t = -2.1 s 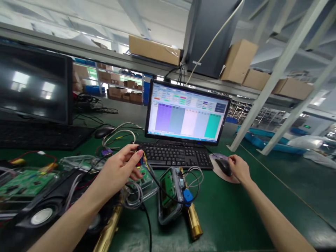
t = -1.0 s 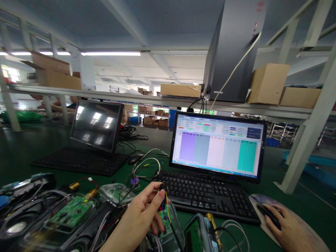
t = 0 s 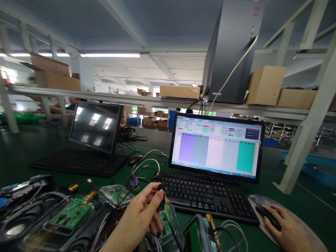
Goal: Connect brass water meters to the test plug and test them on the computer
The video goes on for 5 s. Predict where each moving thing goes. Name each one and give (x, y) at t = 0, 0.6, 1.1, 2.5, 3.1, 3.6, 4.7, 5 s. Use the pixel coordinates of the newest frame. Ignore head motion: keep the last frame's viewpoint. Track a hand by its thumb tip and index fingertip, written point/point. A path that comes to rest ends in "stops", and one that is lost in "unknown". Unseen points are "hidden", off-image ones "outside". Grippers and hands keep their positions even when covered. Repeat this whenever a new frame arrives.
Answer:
black computer mouse: (268, 216) (268, 217) (267, 217) (268, 212) (268, 213) (279, 222) (268, 213) (268, 214)
left hand: (165, 190)/(161, 189) (164, 191)/(162, 190) (164, 190)/(161, 190) (167, 192)/(165, 189) (169, 194)/(167, 192) (168, 192)/(166, 188) (166, 191)/(163, 188) (166, 192)/(163, 190)
right hand: (269, 221)/(264, 209) (270, 223)/(263, 214) (269, 223)/(263, 214) (268, 215)/(268, 202) (266, 212)/(264, 202) (237, 205)/(235, 196) (266, 215)/(265, 204) (265, 216)/(264, 205)

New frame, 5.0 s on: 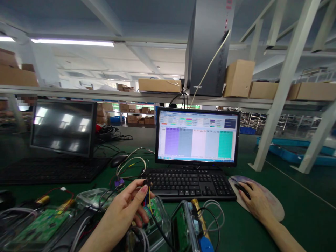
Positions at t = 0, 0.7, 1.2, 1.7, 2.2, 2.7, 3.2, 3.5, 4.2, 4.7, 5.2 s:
right hand: (242, 192)/(241, 183) (241, 194)/(240, 184) (241, 194)/(240, 184) (244, 198)/(240, 191) (245, 196)/(240, 190) (242, 193)/(241, 184) (242, 193)/(241, 183) (242, 193)/(241, 183) (242, 193)/(241, 183) (243, 194)/(242, 185) (247, 199)/(241, 191)

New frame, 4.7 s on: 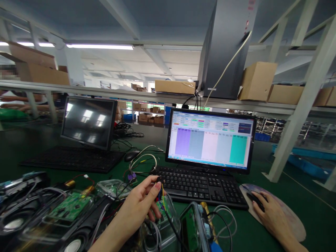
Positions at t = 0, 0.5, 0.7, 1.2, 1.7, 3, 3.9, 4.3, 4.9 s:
black computer mouse: (256, 201) (257, 202) (256, 201) (257, 201) (256, 200) (258, 201) (258, 199) (260, 199) (255, 231)
right hand: (256, 204)/(255, 194) (260, 210)/(254, 201) (259, 212)/(254, 204) (258, 208)/(254, 196) (255, 202)/(255, 192) (257, 202)/(258, 193) (255, 200)/(259, 189) (259, 198)/(263, 186) (165, 195)/(169, 200)

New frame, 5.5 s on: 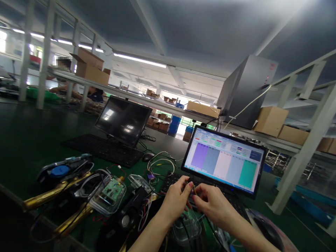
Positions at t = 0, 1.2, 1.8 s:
left hand: (192, 184)/(192, 181) (193, 182)/(193, 182) (190, 179)/(189, 189)

